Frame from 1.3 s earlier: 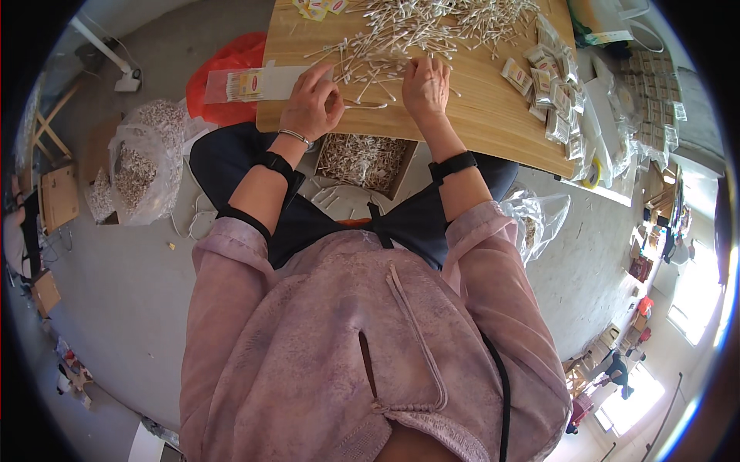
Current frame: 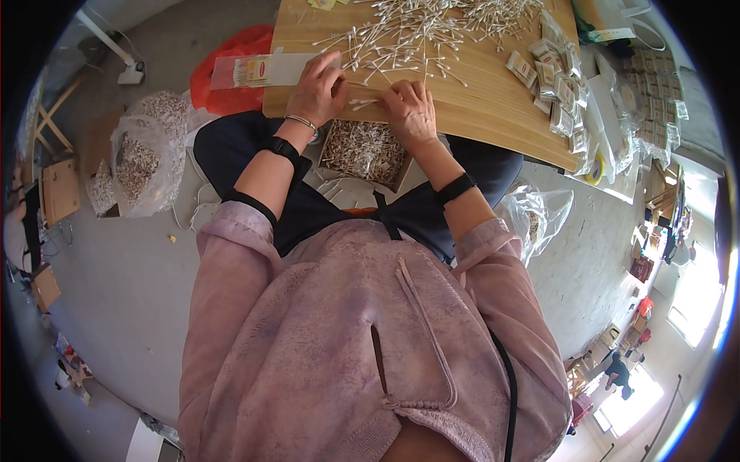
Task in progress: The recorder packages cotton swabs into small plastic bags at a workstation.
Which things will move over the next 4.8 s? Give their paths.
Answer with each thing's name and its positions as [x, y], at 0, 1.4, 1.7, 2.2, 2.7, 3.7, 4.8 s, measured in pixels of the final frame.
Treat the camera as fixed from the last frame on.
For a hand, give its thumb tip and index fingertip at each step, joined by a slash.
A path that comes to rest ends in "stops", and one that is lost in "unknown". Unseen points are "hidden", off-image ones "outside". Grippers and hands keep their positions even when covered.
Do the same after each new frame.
left hand: [342, 82]/[340, 76] [343, 85]/[334, 66] [336, 82]/[332, 62] [334, 80]/[334, 61] [339, 84]/[335, 79] stops
right hand: [381, 106]/[382, 100] [393, 62]/[391, 58] [400, 88]/[392, 84] [403, 87]/[402, 81] [396, 60]/[401, 58] [403, 57]/[403, 51] [399, 65]/[402, 61]

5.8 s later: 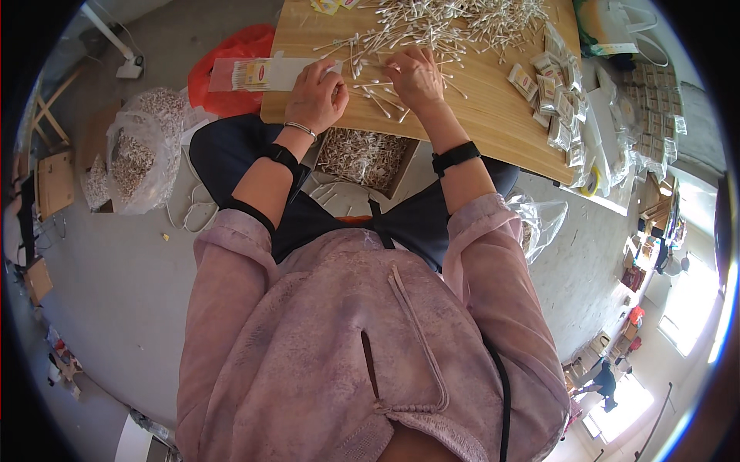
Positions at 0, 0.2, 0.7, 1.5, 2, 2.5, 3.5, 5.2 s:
small bunch of cotton swabs: [380, 98] [380, 98] [380, 98] [380, 98] [379, 102] [382, 105] [379, 101] [358, 94]
right hand: [388, 72]/[388, 63] [386, 69]/[388, 64] [383, 67]/[383, 64] [376, 79]/[379, 74] [404, 96]/[405, 93] [416, 106]/[417, 102] [414, 109]/[410, 99] [373, 100]/[370, 90]

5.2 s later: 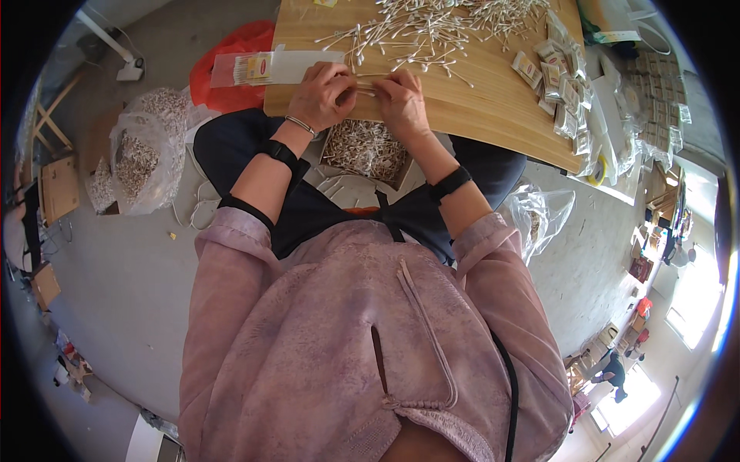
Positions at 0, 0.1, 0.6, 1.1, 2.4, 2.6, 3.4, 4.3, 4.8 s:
cotton swab: hidden hidden hidden hidden hidden hidden hidden [421, 84] [411, 104]
right hand: [378, 91]/[375, 81] [370, 93]/[363, 80] [406, 83]/[407, 79] [415, 77]/[407, 67] [411, 84]/[410, 72] [404, 91]/[407, 79] [395, 81]/[389, 65] [418, 113]/[420, 106] [414, 138]/[409, 131]

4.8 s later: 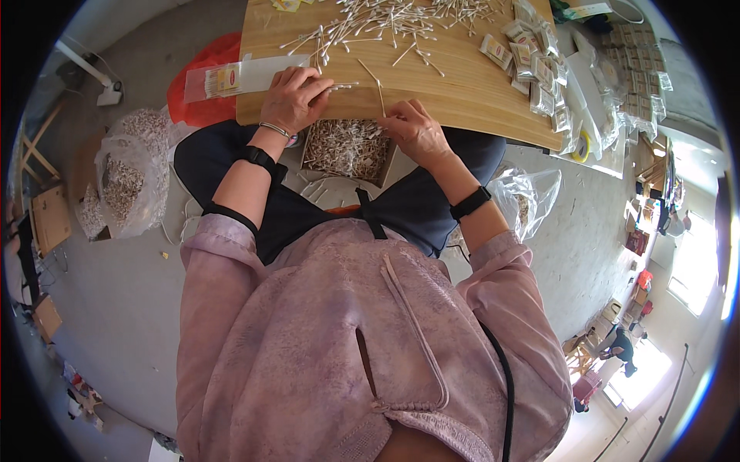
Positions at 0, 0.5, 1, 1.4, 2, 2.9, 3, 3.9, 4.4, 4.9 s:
cotton swab: [382, 99] [376, 80] [376, 81] [343, 79] hidden hidden hidden hidden hidden hidden
right hand: [389, 133]/[382, 126] [381, 109]/[385, 102] [381, 100]/[387, 92] [360, 85]/[362, 82] [412, 63]/[421, 53] [418, 61]/[415, 55] [419, 61]/[415, 54] [439, 67]/[431, 57] [391, 88]/[398, 64] [395, 93]/[400, 84]

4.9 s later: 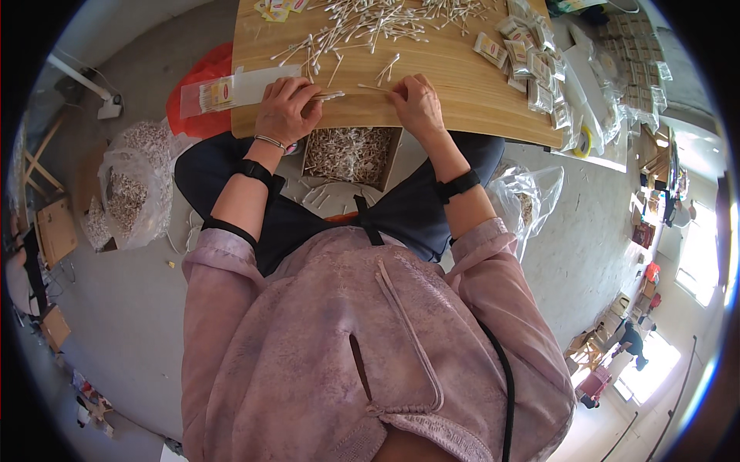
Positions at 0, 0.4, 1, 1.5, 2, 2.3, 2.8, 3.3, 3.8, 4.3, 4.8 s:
right hand: [391, 97]/[395, 88] [386, 86]/[387, 68] [364, 82]/[353, 74] [387, 116]/[385, 101] [342, 99]/[336, 89] [318, 72]/[316, 61] [370, 68]/[367, 59] [356, 79]/[365, 68] [368, 80]/[380, 67] [370, 89]/[378, 84] [371, 95]/[377, 91]

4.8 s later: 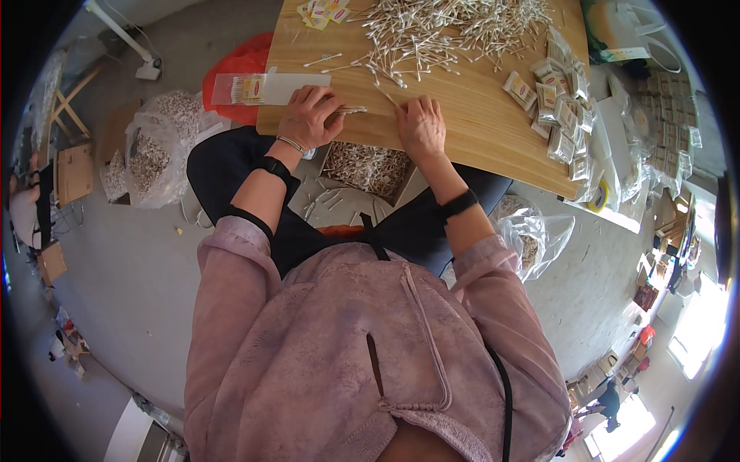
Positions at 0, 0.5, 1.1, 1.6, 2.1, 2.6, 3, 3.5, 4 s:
small bunch of cotton swabs: [351, 110] [352, 108] [357, 108] [360, 108] [358, 106] [358, 107] [359, 108] [368, 110] [372, 112]
cotton swab: hidden hidden hidden [378, 80] [381, 88] [369, 95] [364, 95] hidden hidden
left hand: [338, 116]/[341, 104] [339, 115]/[343, 102] [344, 115]/[347, 103] [346, 114]/[348, 102] [345, 112]/[347, 100] [344, 112]/[348, 100] [345, 113]/[348, 101] [345, 110]/[353, 96] [348, 111]/[356, 104]
right hand: [398, 112]/[404, 110] [386, 142]/[392, 135] [420, 82]/[424, 82] [393, 85]/[396, 81] [404, 96]/[406, 92] [388, 95]/[387, 87] [380, 92]/[380, 83] [403, 101]/[404, 96] [409, 107]/[411, 102]

